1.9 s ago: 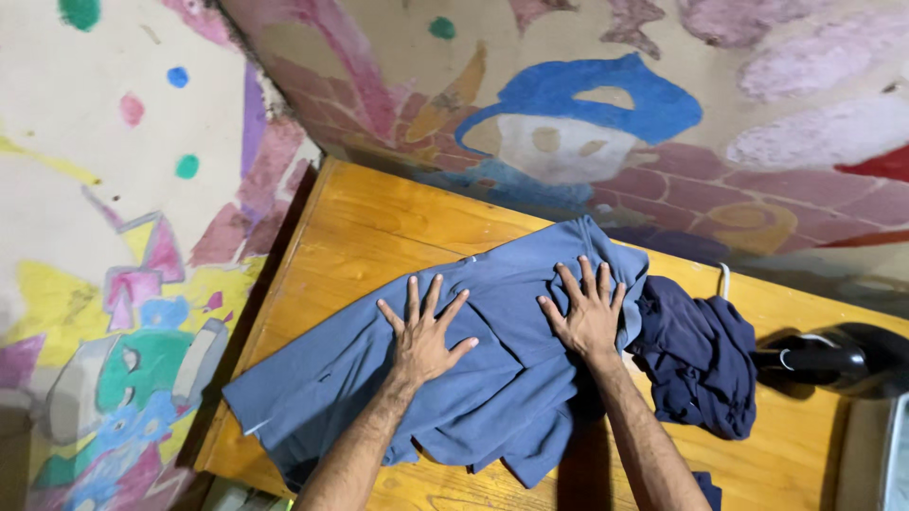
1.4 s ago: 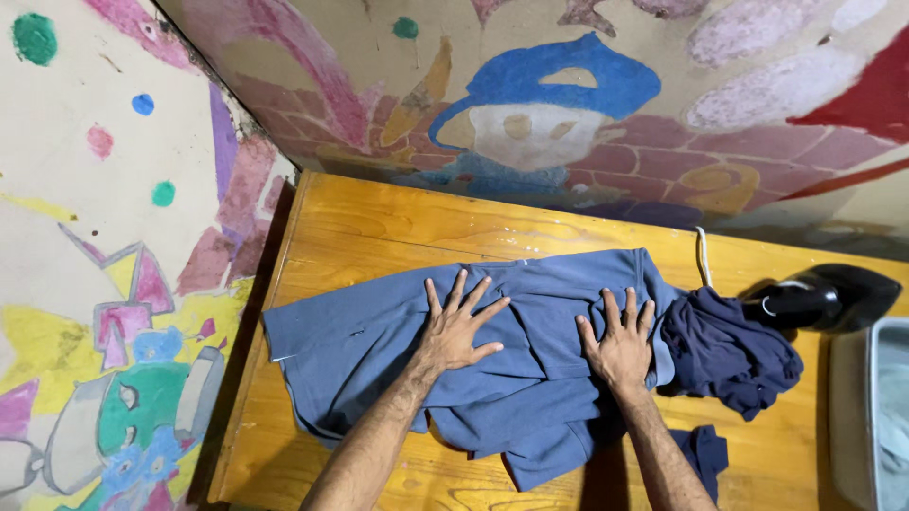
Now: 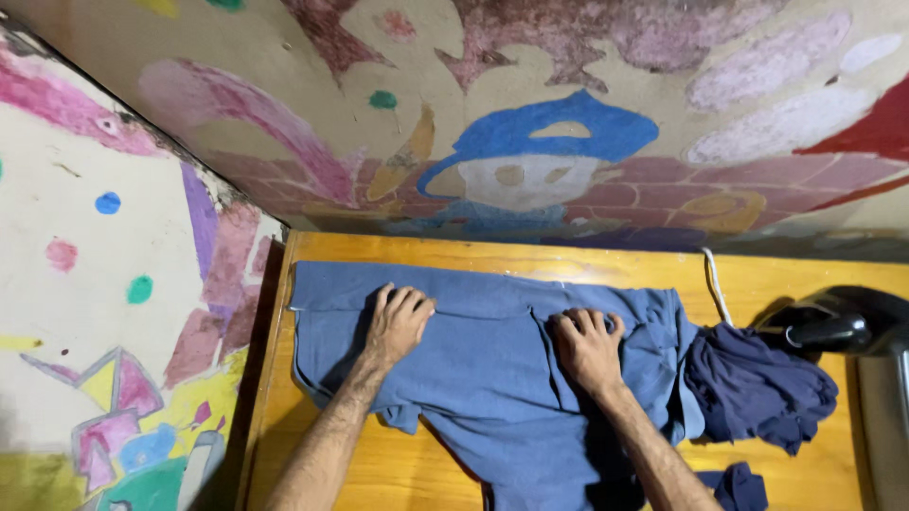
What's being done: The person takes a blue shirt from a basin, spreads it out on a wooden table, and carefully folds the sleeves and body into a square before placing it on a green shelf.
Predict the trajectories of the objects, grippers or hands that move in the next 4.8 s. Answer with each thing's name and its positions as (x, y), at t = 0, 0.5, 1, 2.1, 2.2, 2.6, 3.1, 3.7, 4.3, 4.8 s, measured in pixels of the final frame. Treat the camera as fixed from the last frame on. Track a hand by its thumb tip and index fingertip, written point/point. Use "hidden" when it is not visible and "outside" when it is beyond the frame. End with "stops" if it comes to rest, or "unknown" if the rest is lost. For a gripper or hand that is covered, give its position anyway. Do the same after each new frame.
blue polo shirt: (497, 376) (499, 375) (491, 371) (493, 370) (495, 365) (497, 362) (492, 366) (497, 364) (480, 399) (483, 396)
left hand: (429, 314)/(432, 303) (473, 318)/(467, 299) (565, 321)/(559, 284) (564, 333)/(560, 293) (528, 328)/(521, 294) (444, 320)/(426, 282) (440, 400)/(425, 389) (364, 419)/(366, 408) (292, 483)/(292, 463) outside/(348, 462)
right hand: (556, 331)/(556, 318) (587, 312)/(589, 308) (656, 278)/(669, 287) (603, 302)/(610, 268) (601, 301)/(609, 271) (506, 318)/(506, 293) (499, 351)/(498, 329) (512, 451)/(507, 435) (529, 499)/(517, 482) (565, 502)/(541, 472)

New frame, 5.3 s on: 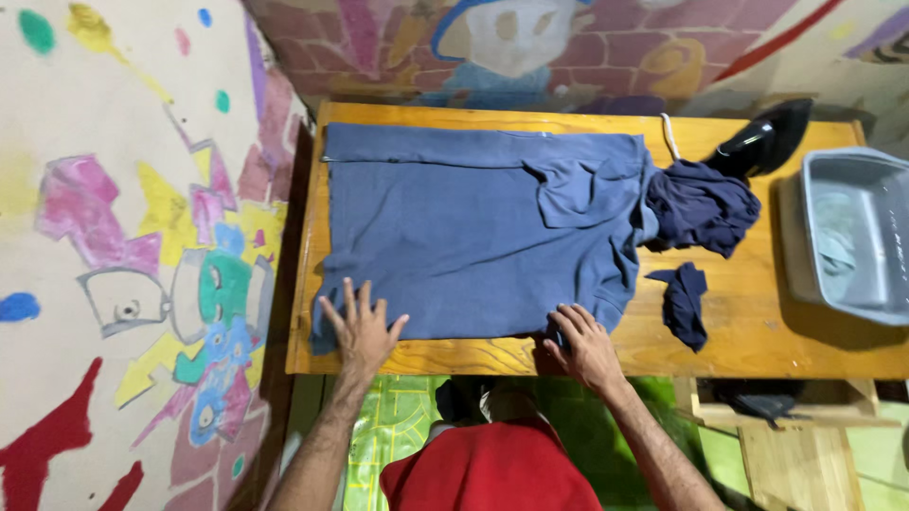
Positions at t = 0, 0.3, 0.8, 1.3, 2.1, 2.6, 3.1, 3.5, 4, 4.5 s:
blue polo shirt: (476, 234) (481, 238) (482, 235) (501, 227) (497, 228) (503, 221) (507, 221) (512, 224) (507, 223) (501, 231)
large crumpled navy garment: (702, 209) (702, 209) (702, 209) (713, 221) (717, 235) stops
left hand: (407, 318)/(381, 301) (504, 339)/(494, 317) (615, 322)/(610, 301) (658, 249)/(637, 221) (666, 248)/(667, 231) (662, 241)/(658, 224) (657, 234)/(648, 238) (638, 309)/(618, 289) (627, 325)/(620, 321) (619, 329)/(613, 312)
right hand: (550, 342)/(555, 313) (595, 326)/(607, 304) (649, 271)/(660, 242) (672, 248)/(664, 200) (675, 218)/(670, 243) (678, 200)/(658, 199) (665, 226)/(654, 224) (681, 226)/(675, 222) (655, 267)/(646, 257) (655, 269)/(647, 263)

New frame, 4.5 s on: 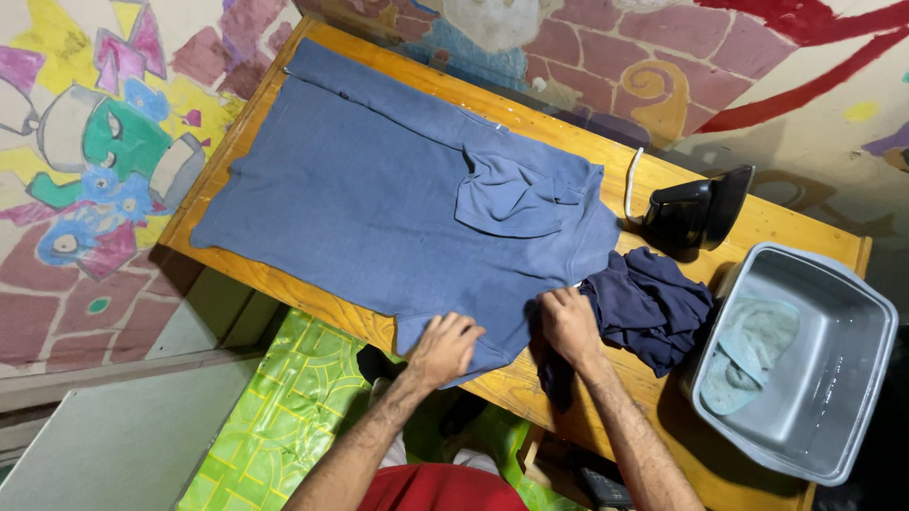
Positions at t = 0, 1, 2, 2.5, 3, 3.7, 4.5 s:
blue polo shirt: (405, 210) (406, 212) (388, 211) (386, 203) (370, 196) (371, 201) (389, 204)
left hand: (479, 352)/(482, 333) (427, 355)/(427, 344) (380, 313)/(376, 297) (302, 261)/(288, 232) (242, 244)/(232, 229) (252, 206)/(247, 190) (299, 103)/(305, 87)
right hand: (547, 310)/(542, 301) (514, 384)/(503, 367) (417, 308)/(416, 281) (346, 278)/(344, 248) (294, 262)/(293, 233) (303, 223)/(308, 198) (377, 133)/(381, 122)

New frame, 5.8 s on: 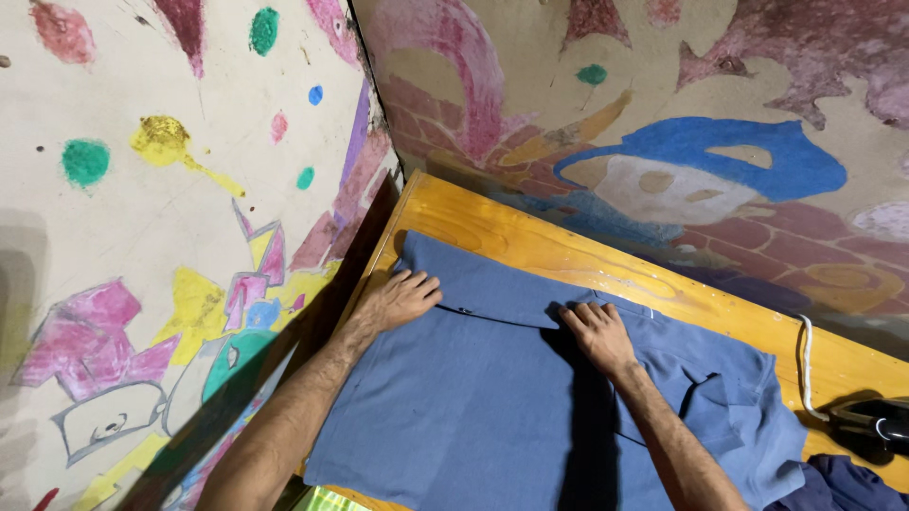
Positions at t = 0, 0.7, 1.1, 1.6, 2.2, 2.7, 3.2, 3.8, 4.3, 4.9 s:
blue polo shirt: (547, 412) (555, 416) (558, 419) (551, 423) (559, 420) (550, 434) (533, 427) (546, 421) (539, 413) (545, 410)
left hand: (423, 299)/(432, 292) (463, 330)/(463, 297) (521, 333)/(529, 320) (503, 339)/(513, 326) (449, 320)/(461, 311) (531, 366)/(534, 351) (625, 415)/(644, 410) (635, 452)/(641, 435) (628, 389)/(649, 342) (624, 408)/(644, 348)
right hand: (574, 326)/(563, 308) (587, 339)/(573, 314) (619, 344)/(615, 316) (609, 367)/(607, 346) (596, 362)/(593, 343) (625, 379)/(642, 362) (698, 404)/(714, 398) (729, 432)/(740, 429) (748, 360)/(766, 367) (755, 373)/(774, 368)

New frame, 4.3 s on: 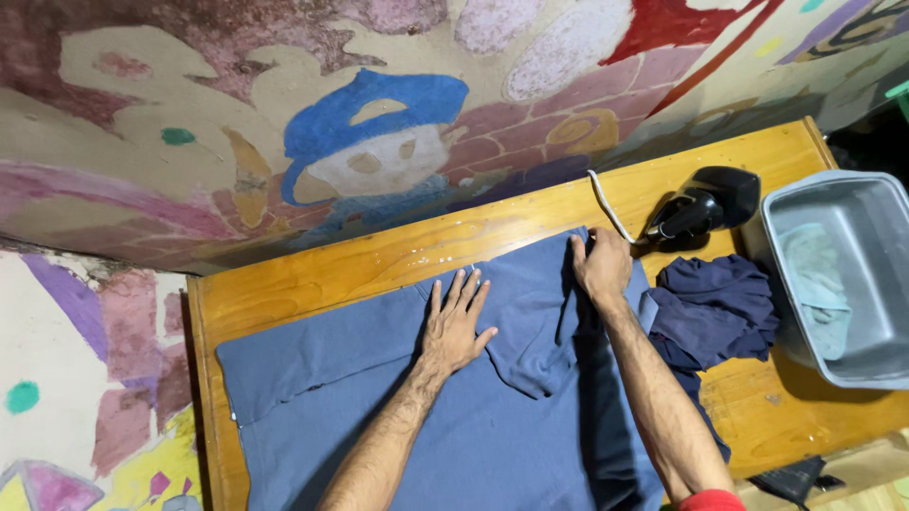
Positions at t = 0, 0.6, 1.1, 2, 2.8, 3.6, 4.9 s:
large crumpled navy garment: (713, 312) (713, 312) (713, 312) (713, 312) (713, 312) (720, 322) (743, 305)
small navy cloth: (696, 405) (696, 405) (696, 405) (696, 405) (738, 461) (701, 403) (733, 418)
left hand: (496, 331)/(485, 281) (501, 350)/(487, 288) (513, 370)/(522, 318) (541, 412)/(551, 391) (560, 493)/(562, 460) (612, 433)/(606, 400) (602, 319)/(590, 310)
right hand: (575, 237)/(592, 232) (585, 244)/(595, 230) (562, 266)/(575, 233) (616, 344)/(629, 345) (681, 403)/(684, 380) (669, 373)/(664, 342) (608, 279)/(606, 267)

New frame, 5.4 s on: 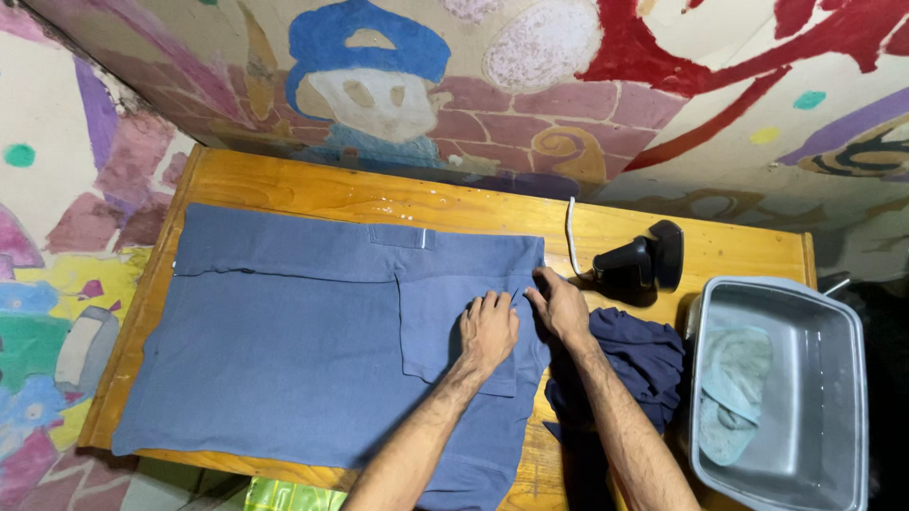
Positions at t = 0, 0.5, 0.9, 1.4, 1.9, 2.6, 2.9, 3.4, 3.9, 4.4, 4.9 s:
left hand: (514, 312)/(506, 304) (509, 330)/(505, 313) (503, 338)/(500, 321) (504, 338)/(500, 322) (464, 391)/(460, 359) (433, 403)/(426, 378) (421, 358)/(415, 344) (482, 380)/(479, 361) (479, 369)/(489, 349) (478, 357)/(481, 343) (466, 377)/(466, 353)
right hand: (526, 290)/(537, 272) (538, 263)/(547, 243) (545, 252)/(541, 240) (551, 254)/(539, 248) (506, 280)/(501, 269) (493, 295)/(489, 264) (503, 289)/(490, 267) (489, 283)/(523, 241) (494, 281)/(513, 247) (482, 325)/(477, 294) (484, 320)/(478, 291)

